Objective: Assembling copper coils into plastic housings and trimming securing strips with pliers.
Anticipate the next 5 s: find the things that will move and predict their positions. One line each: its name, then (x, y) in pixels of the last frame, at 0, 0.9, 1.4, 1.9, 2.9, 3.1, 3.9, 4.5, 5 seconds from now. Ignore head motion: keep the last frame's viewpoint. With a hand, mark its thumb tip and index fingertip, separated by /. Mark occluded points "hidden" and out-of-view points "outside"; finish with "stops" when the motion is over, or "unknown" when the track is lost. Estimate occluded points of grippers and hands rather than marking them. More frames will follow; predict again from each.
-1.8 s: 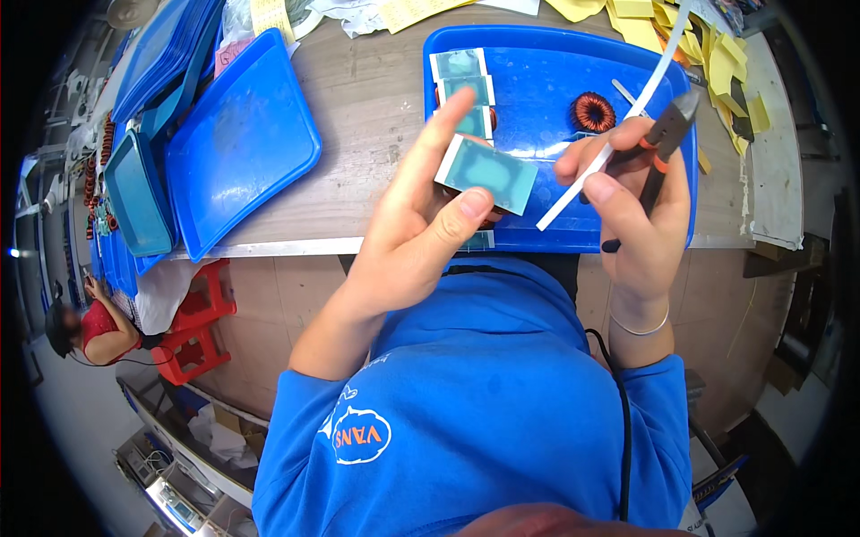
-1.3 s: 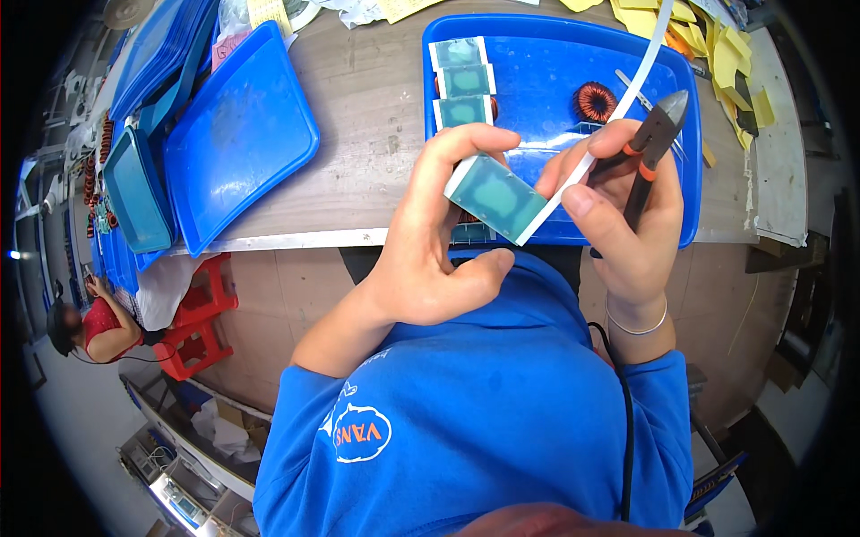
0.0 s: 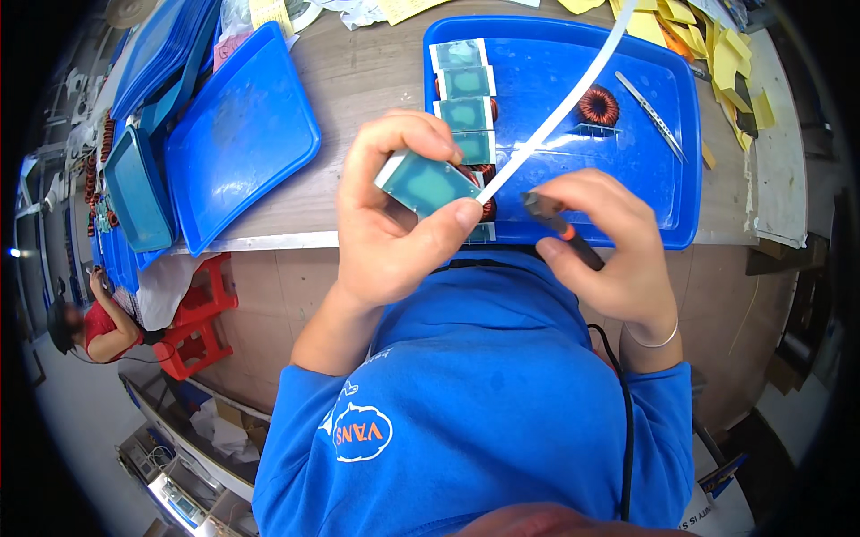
black and orange cutting pliers: (558, 223) (620, 168) (616, 167) (576, 192) (762, 212) (761, 206) (680, 164) (679, 167) (670, 170)
long white tape strip: (570, 102) (695, 88) (673, 58) (630, 72) (765, 162) (765, 150) (649, 115) (651, 119) (655, 120)
copper coil with green base plate: (427, 185) (432, 91) (451, 25) (465, 15) stops
copper coil with green base plate: (598, 109) (598, 109) (598, 109) (598, 109) (597, 125) (597, 136) (513, 180) stops
left hand: (475, 214)/(444, 144) (448, 134)/(428, 34) (468, 33)/(474, 6) (545, 153)/(549, 135) (581, 128)/(619, 114) (585, 174)/(607, 98) (523, 248)/(503, 105) (529, 250)/(501, 104) (529, 243)/(513, 114)
right hand: (552, 239)/(543, 194) (587, 196)/(587, 149) (589, 191)/(592, 147) (566, 212)/(564, 164) (707, 206)/(746, 173) (702, 202)/(739, 165) (592, 192)/(630, 132) (582, 193)/(624, 138) (590, 180)/(617, 138)

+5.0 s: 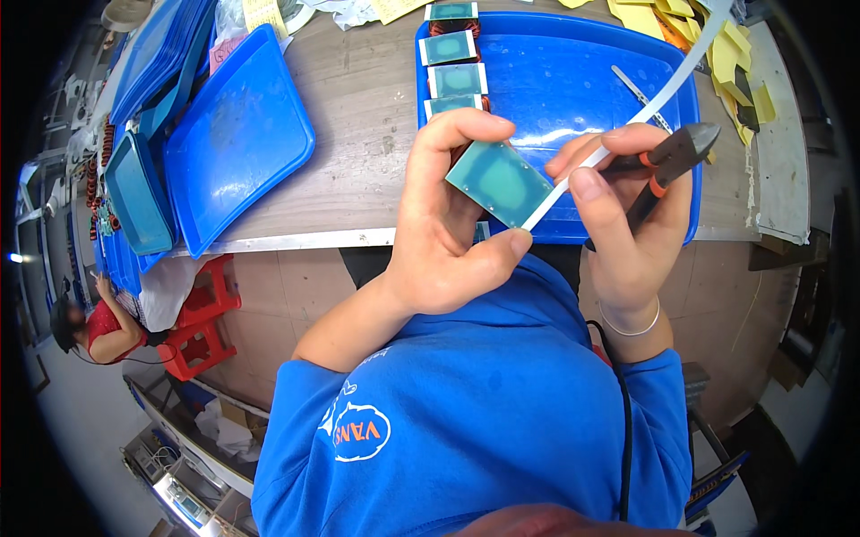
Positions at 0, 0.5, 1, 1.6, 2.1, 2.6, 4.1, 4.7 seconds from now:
black and orange cutting pliers: (662, 165) (583, 203) (539, 209) (541, 207) (543, 215) (525, 219) (650, 101) (625, 101)
long white tape strip: (645, 113) (577, 97) (580, 84) (607, 96) (601, 89) (523, 64) (623, 63) (604, 62)
copper coil with green base plate: (500, 183) (424, 164) (412, 175) (437, 176) (440, 200) (428, 201) (467, 151) (458, 173)
left hand: (517, 241)/(497, 112) (472, 203)/(427, 103) (459, 200)/(422, 123) (475, 198)/(445, 130) (494, 214)/(501, 173) (489, 193)/(489, 179) (465, 195)/(461, 106) (488, 243)/(449, 102)
right hand: (579, 177)/(606, 133) (560, 219)/(562, 166) (535, 227)/(521, 182) (550, 219)/(529, 175) (545, 233)/(526, 185) (537, 231)/(523, 197) (573, 140)/(607, 39) (546, 155)/(578, 55)

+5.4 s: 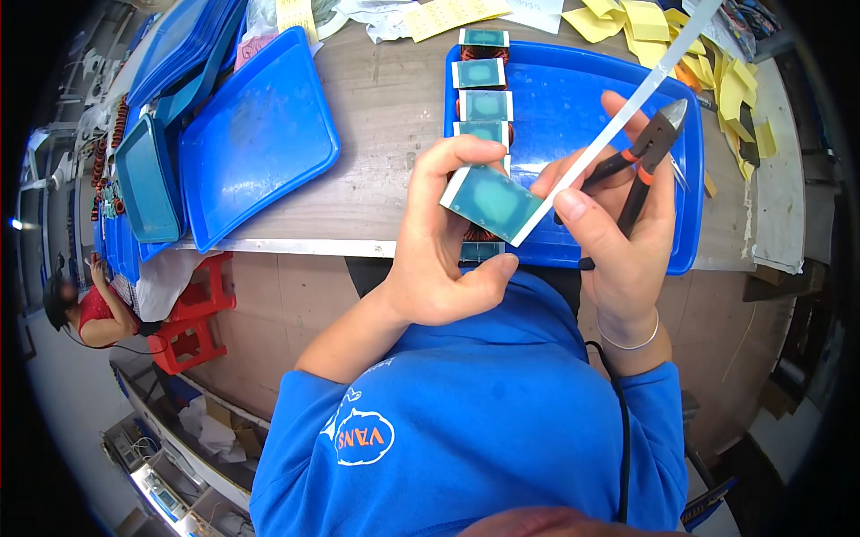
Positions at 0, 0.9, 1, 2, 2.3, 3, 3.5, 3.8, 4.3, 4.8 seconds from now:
black and orange cutting pliers: (644, 154) (647, 175) (647, 175) (538, 230) (526, 228) (583, 206) (612, 105) (609, 35) (532, 8) (520, 9)
long white tape strip: (626, 113) (641, 120) (641, 120) (567, 99) (586, 102) (706, 118) outside hidden outside outside
copper coil with green base plate: (484, 39) (484, 39) (484, 39) (484, 39) (484, 39) (484, 39) (484, 39) (490, 44) (490, 57) (484, 60)
copper coil with green base plate: (492, 203) (485, 213) (487, 214) (413, 186) (423, 200) (442, 197) (527, 98) (551, 28) (496, 19) (483, 31)
left hand: (501, 267)/(490, 140) (509, 266)/(487, 165) (508, 264)/(487, 164) (459, 214)/(420, 143) (467, 220)/(434, 164) (476, 228)/(456, 161) (489, 100)/(485, 23) (485, 41)/(485, 25) (476, 50)/(460, 21) (473, 31)/(473, 22)
right hand: (569, 193)/(601, 96) (559, 200)/(607, 105) (557, 199)/(606, 104) (540, 250)/(528, 204) (531, 250)/(518, 200) (527, 237)/(542, 179) (541, 133)/(575, 86) (561, 55)/(583, 23) (514, 36)/(520, 6) (499, 46)/(504, 16)

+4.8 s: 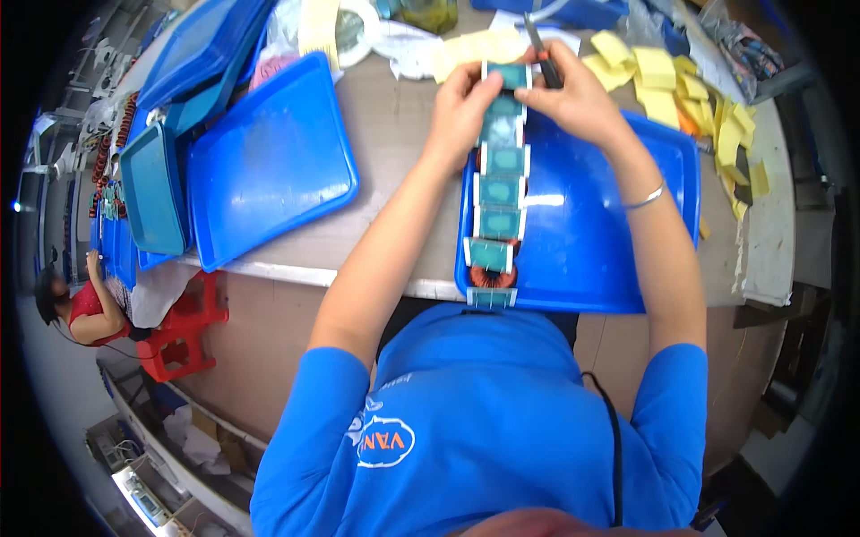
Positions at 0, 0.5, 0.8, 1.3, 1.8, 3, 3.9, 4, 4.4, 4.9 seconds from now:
black and orange cutting pliers: (543, 56) (570, 240) (526, 278) (505, 296) (506, 296) hidden hidden hidden hidden (574, 242)
long white tape strip: (554, 7) (666, 145) (550, 157) (733, 45) hidden outside (676, 15) (675, 16) outside (682, 30)
copper coil with green base plate: (504, 105) (509, 100) (511, 101) (512, 106) (507, 111) (490, 127) stops
copper coil with green base plate: (507, 77) (509, 70) (511, 72) (510, 73) (508, 90) (491, 104) stops
right hand: (520, 93)/(527, 62) (528, 252)/(551, 205) (494, 310)/(517, 263) (502, 308)/(503, 281) (496, 309)/(506, 279) (565, 229)/(551, 207) (556, 260)/(547, 216) (556, 262)/(548, 218) (545, 267)/(565, 213) (541, 265)/(558, 230)

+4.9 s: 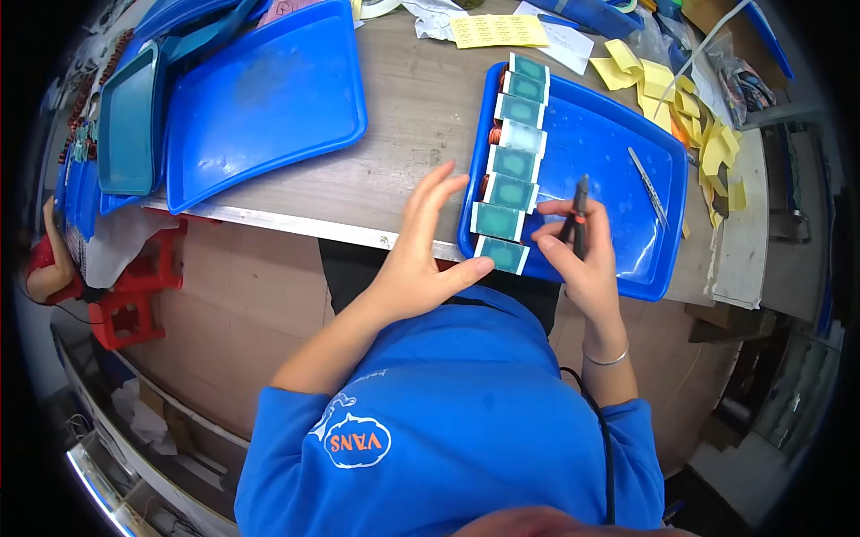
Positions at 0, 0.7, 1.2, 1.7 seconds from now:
black and orange cutting pliers: (576, 217) (547, 206) (594, 196) (617, 194)
long white tape strip: (699, 48) (676, 31) (696, 6) (695, 7)
left hand: (485, 263)/(461, 175) (486, 257)/(477, 191) (429, 221)/(420, 171) (245, 208)/(239, 190)
right hand: (543, 237)/(560, 206) (526, 222)/(545, 195) (568, 208)/(584, 175) (595, 201)/(604, 176)

